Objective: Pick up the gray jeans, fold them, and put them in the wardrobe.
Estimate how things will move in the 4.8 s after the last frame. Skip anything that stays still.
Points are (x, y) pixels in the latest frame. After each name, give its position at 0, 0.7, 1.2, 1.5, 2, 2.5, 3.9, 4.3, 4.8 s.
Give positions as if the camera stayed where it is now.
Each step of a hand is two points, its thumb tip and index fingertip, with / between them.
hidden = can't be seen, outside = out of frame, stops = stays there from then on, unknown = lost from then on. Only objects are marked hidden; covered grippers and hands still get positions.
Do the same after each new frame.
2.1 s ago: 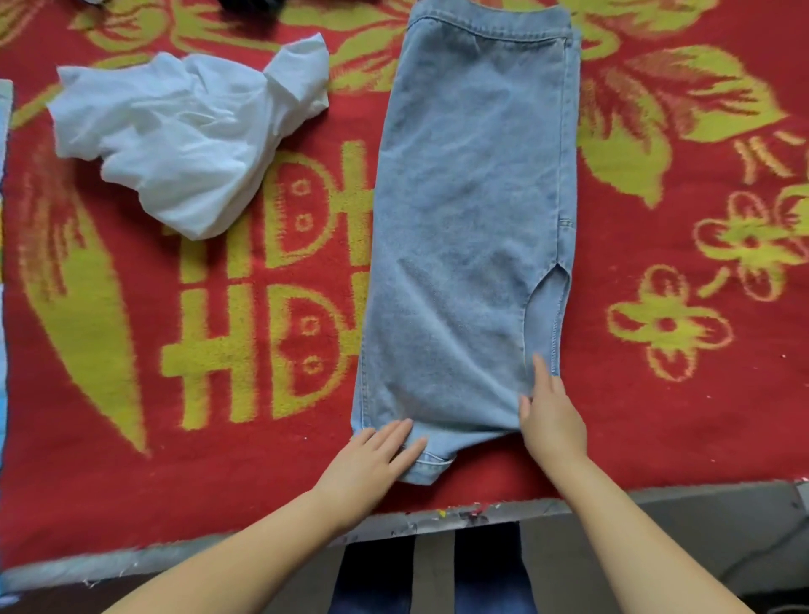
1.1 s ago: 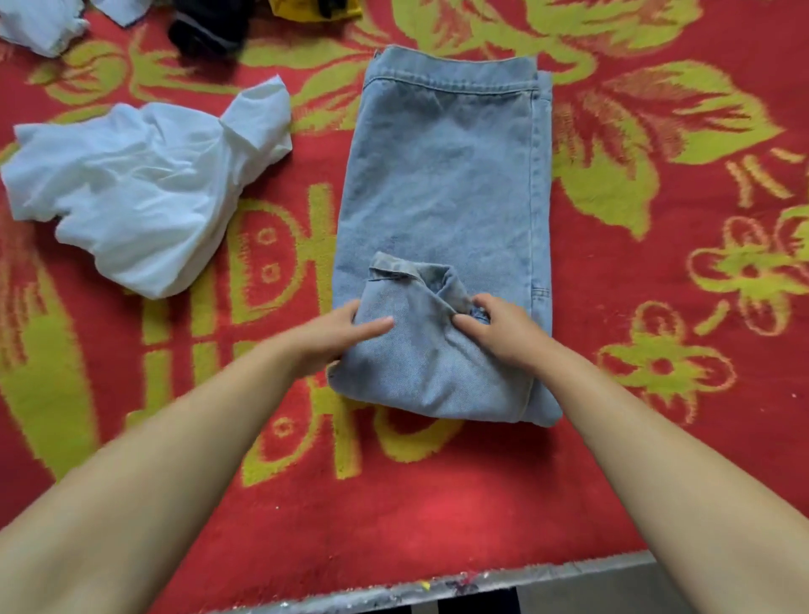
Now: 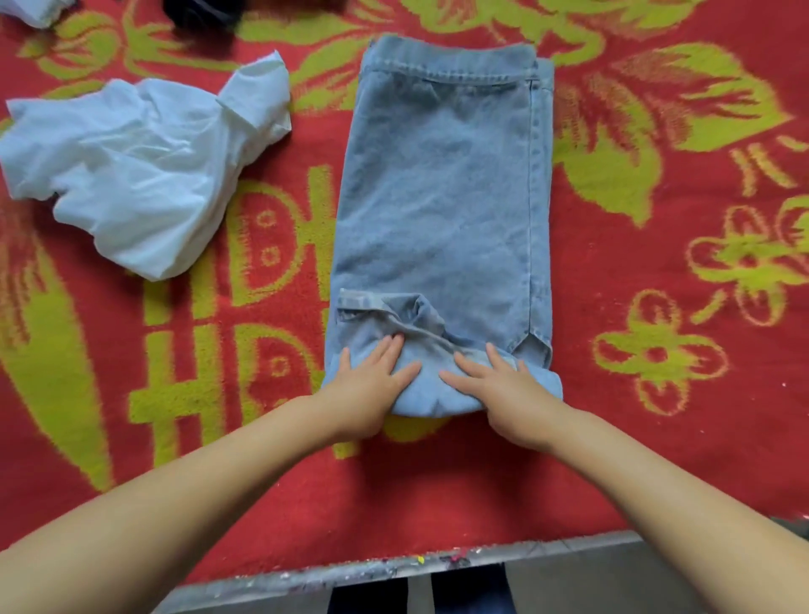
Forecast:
light blue-gray jeans: (442, 234) (438, 319) (433, 317) (433, 316) (448, 389) (442, 318) (273, 198) hidden hidden
left hand: (373, 398)/(417, 358) (354, 335)/(351, 345) (365, 353)/(320, 317) (374, 449)/(394, 360) (360, 431)/(384, 421) (409, 313)/(396, 278) (144, 296)/(185, 149) unknown
right hand: (496, 398)/(438, 371) (517, 302)/(534, 297) (511, 319)/(527, 275) (504, 413)/(453, 347) (529, 411)/(527, 413) (462, 323)/(466, 285) (402, 230)/(259, 150) unknown

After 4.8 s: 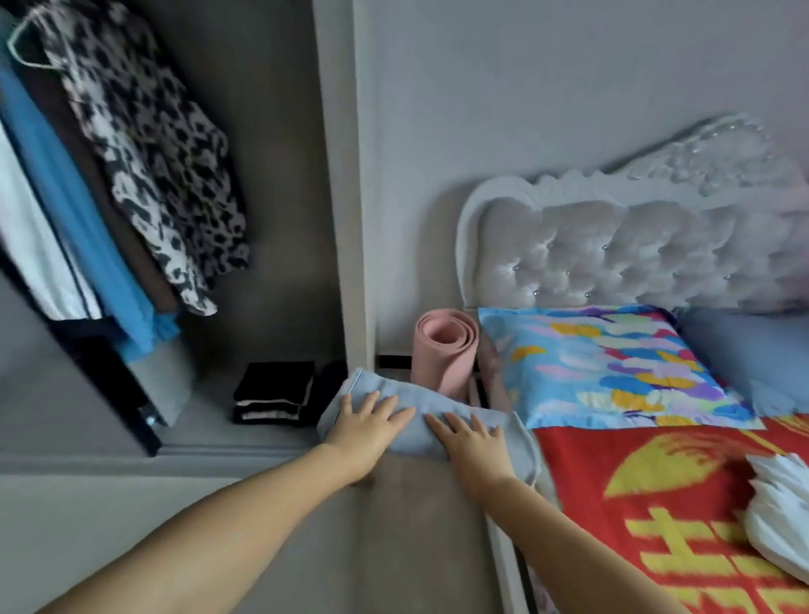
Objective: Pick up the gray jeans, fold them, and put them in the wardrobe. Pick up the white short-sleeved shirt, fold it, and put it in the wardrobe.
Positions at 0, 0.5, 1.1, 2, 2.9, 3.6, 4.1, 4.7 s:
light blue-gray jeans: (423, 422) (243, 411) (232, 359) (281, 380) (276, 373) (276, 373) hidden hidden
left hand: (378, 433)/(410, 398) (168, 492)/(208, 433) (195, 369)/(219, 346) (255, 397)/(272, 381) (261, 344)/(267, 345) (284, 327)/(285, 334) (394, 362)/(400, 369) (661, 580)/(639, 576)
right hand: (456, 452)/(429, 407) (265, 432)/(241, 394) (256, 368)/(234, 344) (287, 399)/(280, 376) (287, 346)/(291, 346) (313, 339)/(322, 351) (419, 400)/(430, 416) outside

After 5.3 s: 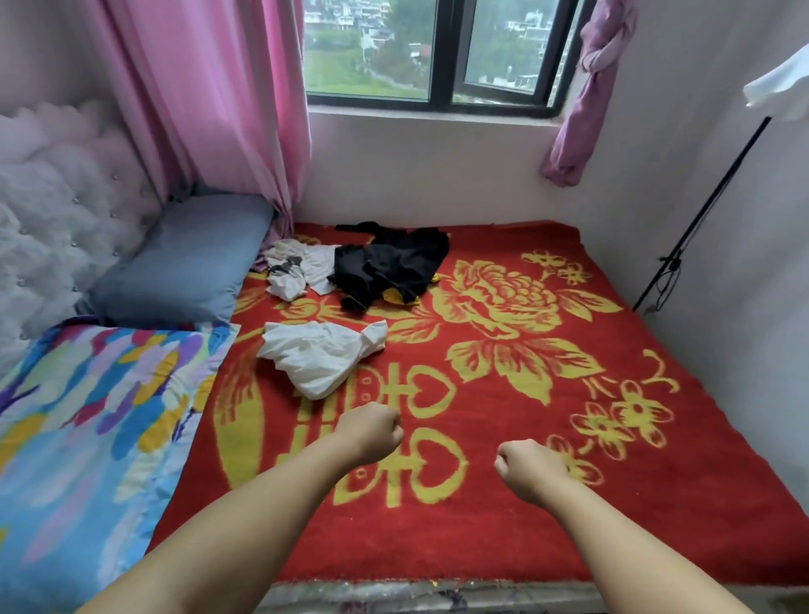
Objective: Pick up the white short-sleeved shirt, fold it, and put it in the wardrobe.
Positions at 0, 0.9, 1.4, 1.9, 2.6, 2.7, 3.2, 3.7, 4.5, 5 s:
white shirt with lettering: (320, 354) (320, 354) (320, 346) (340, 355) (433, 236) (443, 239) (487, 286) (429, 273) (430, 261) (465, 256)
left hand: (397, 421)/(391, 431) (336, 389)/(335, 386) (317, 390)/(321, 376) (331, 385)/(339, 386) (414, 218)/(420, 221) (437, 214)/(422, 216) (464, 216)/(475, 209) (468, 172)/(472, 163) (454, 110)/(476, 98) (454, 171)/(448, 150)
right hand: (499, 451)/(504, 465) (384, 370)/(390, 376) (350, 370)/(345, 365) (366, 352)/(370, 346) (465, 204)/(460, 196) (478, 202)/(474, 191) (521, 257)/(521, 252) (492, 166)/(498, 166) (472, 118)/(461, 134) (487, 78)/(480, 93)

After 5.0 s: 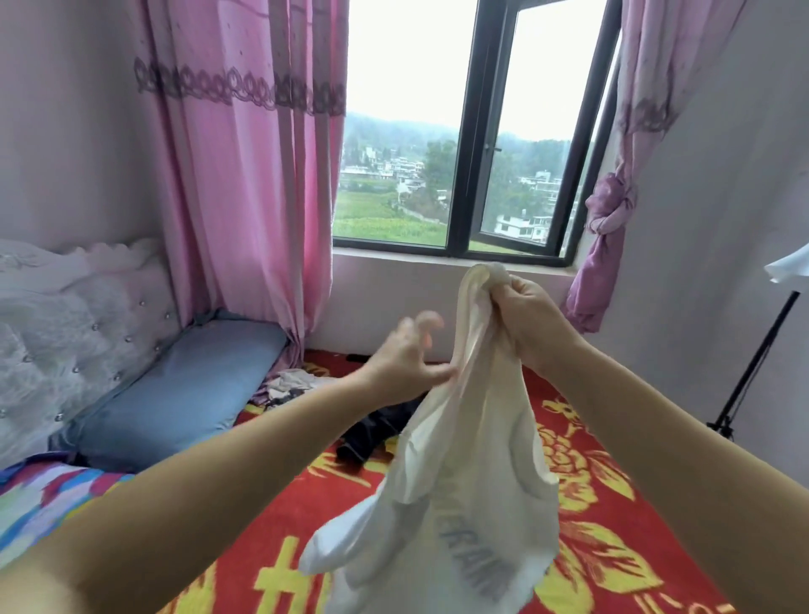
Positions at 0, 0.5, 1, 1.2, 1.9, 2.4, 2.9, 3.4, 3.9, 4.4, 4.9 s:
white shirt with lettering: (461, 481) (480, 470) (469, 485) (441, 463) (430, 438) (448, 471) (428, 477) (426, 437) (409, 446) (423, 460) (457, 463)
left hand: (451, 368)/(446, 341) (463, 363)/(457, 373) (489, 340)/(494, 341) (455, 307)/(463, 314) (353, 300)/(349, 278) (442, 338)/(404, 344) (386, 343)/(368, 345) (353, 254)/(344, 265) (347, 254)/(329, 282) (350, 258)/(318, 297) (368, 315)/(336, 323)
right hand: (486, 282)/(477, 299) (498, 300)/(502, 295) (471, 305)/(464, 299) (482, 382)/(459, 353) (470, 311)/(467, 323) (487, 396)/(516, 415) (505, 335)/(525, 335) (530, 294)/(530, 293) (526, 280)/(544, 291) (521, 312)/(541, 338) (555, 329)/(571, 346)

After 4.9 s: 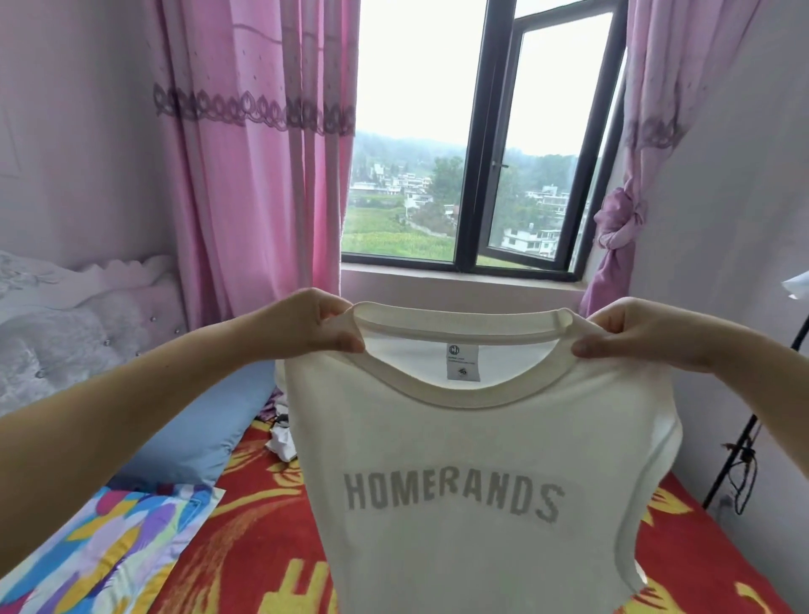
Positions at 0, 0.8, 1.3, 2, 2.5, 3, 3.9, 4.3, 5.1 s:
white shirt with lettering: (468, 487) (416, 488) (448, 471) (415, 464) (394, 541) outside outside outside outside
left hand: (376, 337)/(344, 344) (429, 332)/(449, 343) (432, 329)/(429, 323) (429, 304)/(406, 299) outside/(346, 605) outside outside outside outside
right hand: (568, 351)/(586, 369) (432, 376)/(423, 339) (478, 325)/(453, 310) (490, 330)/(484, 336) (448, 590)/(439, 598) outside (444, 525)/(443, 528) (444, 508)/(444, 495) (429, 469)/(422, 468)

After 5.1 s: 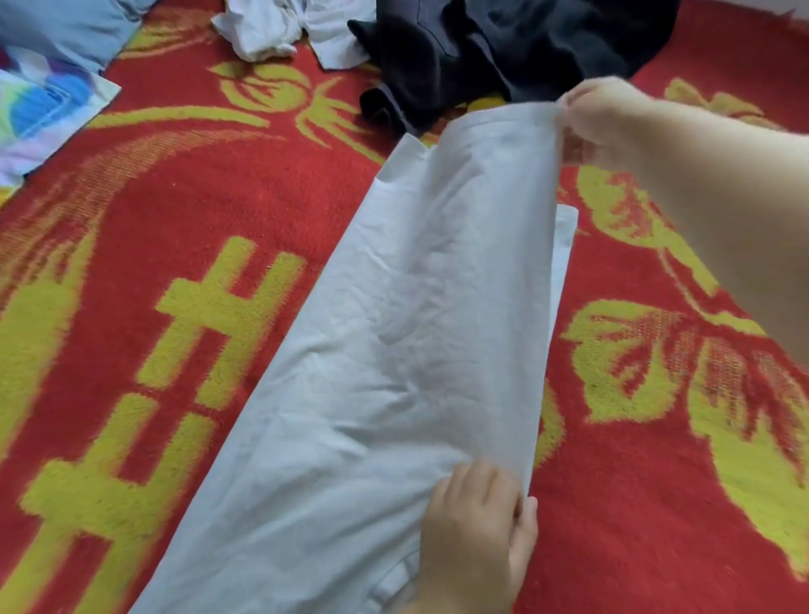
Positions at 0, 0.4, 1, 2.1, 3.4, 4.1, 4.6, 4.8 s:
white shirt with lettering: (404, 392) (399, 392) (392, 423) (358, 472) (418, 366) (367, 492) (385, 436) (386, 432)
left hand: (532, 496)/(513, 507) (526, 529)/(516, 519) outside outside (234, 600)/(316, 496) outside (253, 444)/(248, 465) (243, 436)/(247, 442)
right hand: (564, 124)/(550, 113) (581, 208)/(572, 198) outside/(378, 535) outside (356, 613)/(364, 501) outside (450, 504)/(463, 507) (460, 497)/(469, 506)

